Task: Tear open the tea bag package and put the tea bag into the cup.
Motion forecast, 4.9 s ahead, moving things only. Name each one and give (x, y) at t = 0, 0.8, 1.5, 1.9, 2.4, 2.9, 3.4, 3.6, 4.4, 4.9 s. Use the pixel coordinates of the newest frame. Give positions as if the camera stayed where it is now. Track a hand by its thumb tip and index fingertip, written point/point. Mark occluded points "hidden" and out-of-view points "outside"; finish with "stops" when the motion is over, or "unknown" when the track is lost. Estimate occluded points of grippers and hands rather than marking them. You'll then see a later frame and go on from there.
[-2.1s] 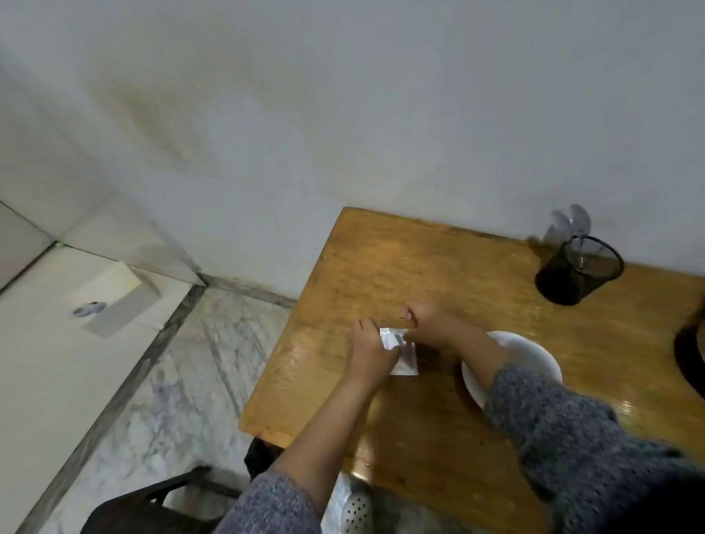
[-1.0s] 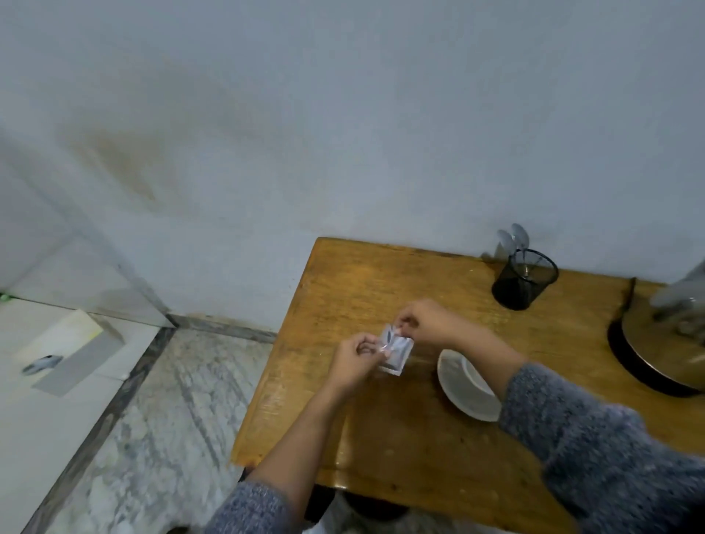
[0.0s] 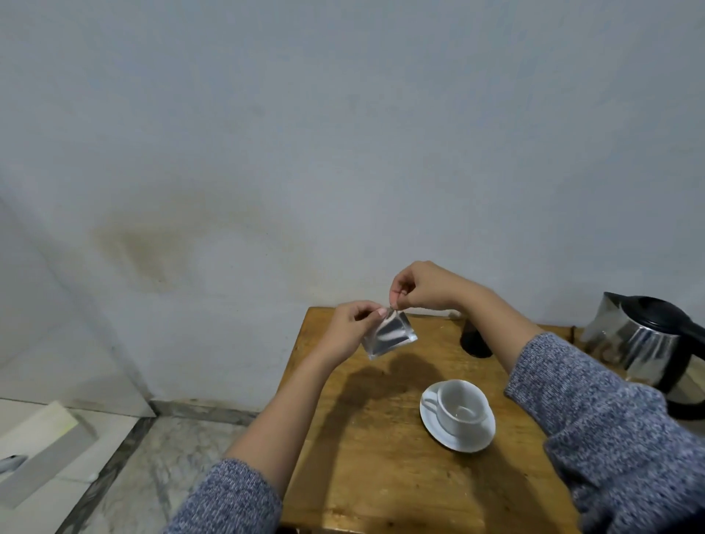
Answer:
silver foil sachet: (389, 334) (373, 328) (319, 306) (299, 347) (318, 353) (427, 327) (483, 377) (483, 391) (461, 385) (460, 387)
narrow silver foil strip: hidden hidden (372, 354) (349, 416) (344, 432) stops
left hand: (384, 308)/(391, 313) (367, 305)/(376, 310) (308, 286)/(316, 290) (288, 329)/(293, 331) (309, 337)/(314, 339) (418, 312)/(423, 314) (471, 373)/(475, 351) (473, 379)/(475, 374) (450, 385)/(452, 389) (448, 384)/(447, 388)
right hand: (395, 304)/(392, 307) (377, 309)/(372, 312) (371, 337)/(366, 343) (365, 404)/(359, 400) (349, 402)/(349, 410) (425, 343)/(428, 351) (496, 377)/(498, 377) (501, 385)/(505, 389) (465, 377)/(464, 377) (469, 385)/(477, 394)

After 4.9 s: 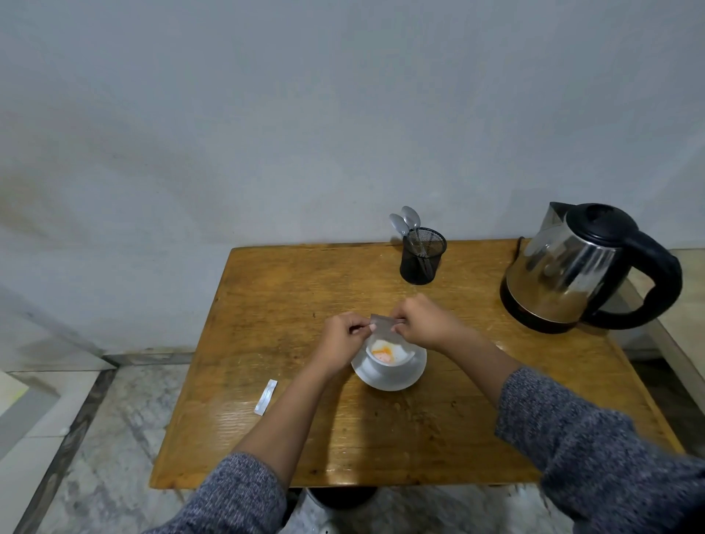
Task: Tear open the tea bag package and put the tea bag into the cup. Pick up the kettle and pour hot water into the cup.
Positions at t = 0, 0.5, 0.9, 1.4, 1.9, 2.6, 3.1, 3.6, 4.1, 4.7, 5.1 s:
silver foil sachet: (386, 329) (387, 326) (386, 327) (313, 332) (276, 390) stops
steel electric kettle with black handle: (573, 268) (573, 268) (573, 268) (573, 268) (573, 268) (573, 268) (573, 268) (557, 271) (549, 241) (463, 313) (456, 316)
left hand: (373, 327)/(373, 331) (373, 326)/(375, 328) (372, 326)/(374, 329) (302, 341)/(304, 344) (260, 397)/(264, 395) (269, 408)/(271, 388) (352, 321)/(358, 320) (353, 329)/(362, 333) (360, 329)/(372, 337) (362, 332)/(372, 341) (361, 338)/(367, 343)
right hand: (393, 328)/(400, 338) (397, 324)/(395, 327) (394, 323)/(393, 326) (332, 336)/(335, 316) (292, 393)/(285, 391) (308, 382)/(289, 358) (593, 200)/(591, 185) (679, 253)/(642, 271) (680, 200)/(666, 232) (483, 231)/(503, 256) (444, 243)/(464, 261)

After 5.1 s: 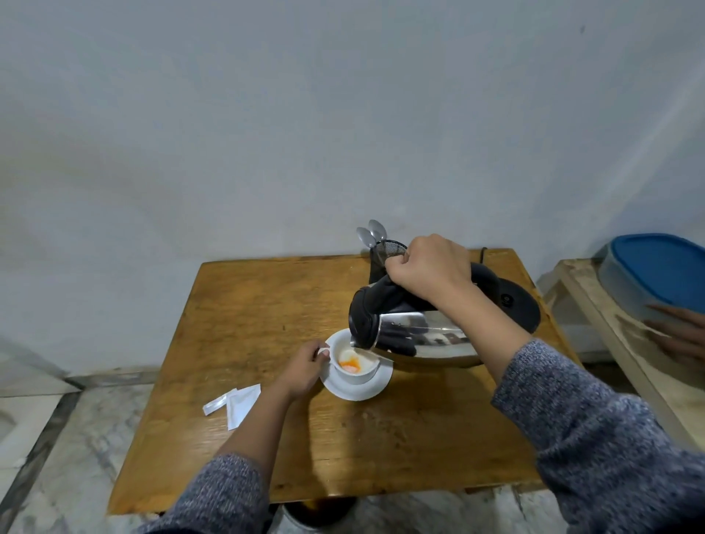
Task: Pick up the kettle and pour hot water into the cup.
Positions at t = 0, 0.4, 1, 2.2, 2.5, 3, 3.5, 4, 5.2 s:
steel electric kettle with black handle: (421, 325) (421, 324) (426, 317) (429, 306) (429, 305) (435, 305) (433, 306) (434, 303) (429, 301)
right hand: (400, 256)/(418, 272) (392, 258)/(409, 273) (380, 262)/(394, 270) (378, 251)/(379, 256) (376, 253)/(387, 259) (379, 252)/(382, 243) (376, 256)/(382, 246) (374, 253)/(377, 248) (358, 256)/(374, 263)

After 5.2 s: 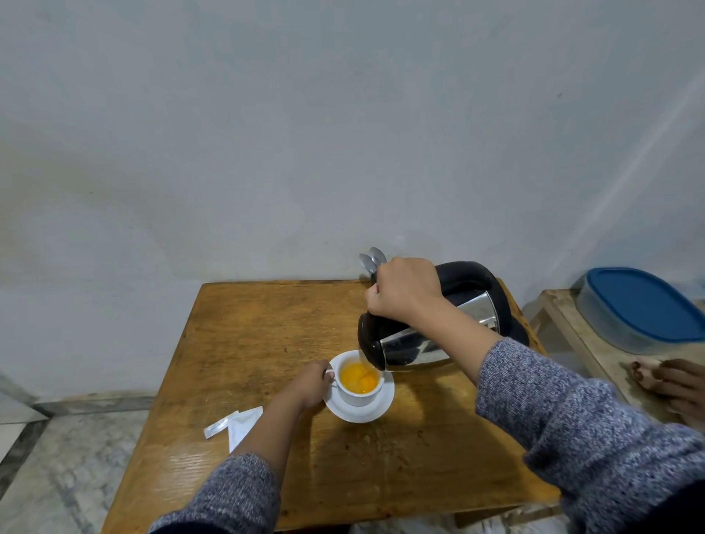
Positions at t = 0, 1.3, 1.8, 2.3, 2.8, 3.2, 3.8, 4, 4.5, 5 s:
steel electric kettle with black handle: (432, 325) (432, 324) (430, 323) (428, 320) (427, 318) (423, 318) (452, 349) (473, 340) (524, 307) (524, 301)
right hand: (373, 281)/(389, 287) (375, 282)/(389, 288) (372, 282)/(389, 291) (362, 285)/(375, 283) (360, 288)/(370, 279) (359, 285)/(377, 290) (463, 275)/(479, 295) (539, 275)/(532, 296) (624, 300)/(605, 310) (617, 303)/(605, 310)

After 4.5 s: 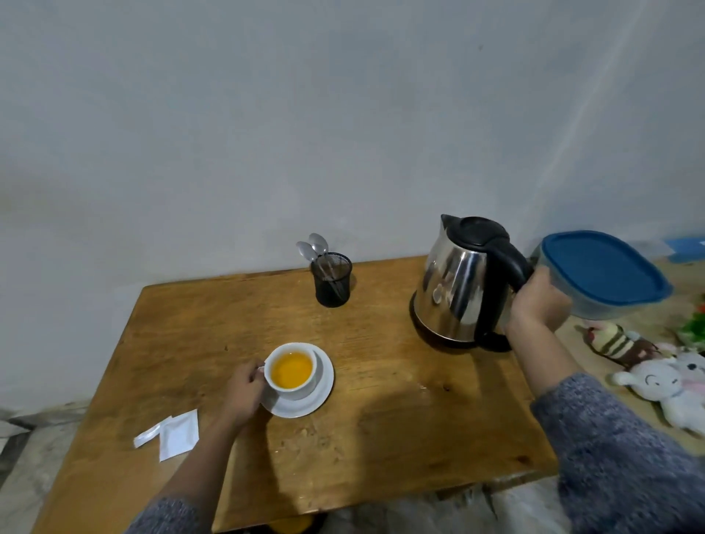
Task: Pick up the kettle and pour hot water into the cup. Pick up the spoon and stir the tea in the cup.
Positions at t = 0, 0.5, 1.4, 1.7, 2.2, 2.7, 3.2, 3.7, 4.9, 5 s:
metal spoon: (328, 261) (328, 261) (328, 261) (328, 261) (328, 261) (328, 261) (328, 261) (326, 260) (304, 359) (302, 357)
right hand: (546, 270)/(526, 282) (549, 272)/(533, 281) (543, 268)/(532, 282) (528, 258)/(515, 273) (536, 271)/(519, 284) (487, 243)/(479, 232) (339, 264)/(331, 267) (328, 269)/(329, 273) (314, 352)/(315, 356) (309, 349)/(304, 354)

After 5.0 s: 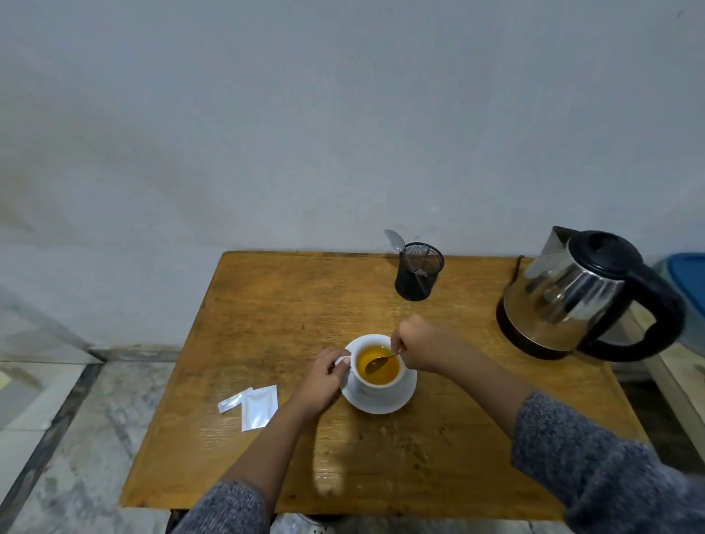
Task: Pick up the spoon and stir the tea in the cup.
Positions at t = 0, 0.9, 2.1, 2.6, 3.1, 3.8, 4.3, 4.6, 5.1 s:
metal spoon: (393, 355) (376, 359) (380, 355) (376, 346) (370, 348) (385, 341) (394, 341) (401, 342) (470, 348)
right hand: (402, 347)/(395, 351) (368, 348)/(371, 358) (373, 344)/(374, 350) (372, 336)/(370, 342) (364, 334)/(361, 337) (378, 325)/(375, 327) (389, 338)/(386, 339) (402, 329)/(397, 331) (494, 352)/(489, 349)

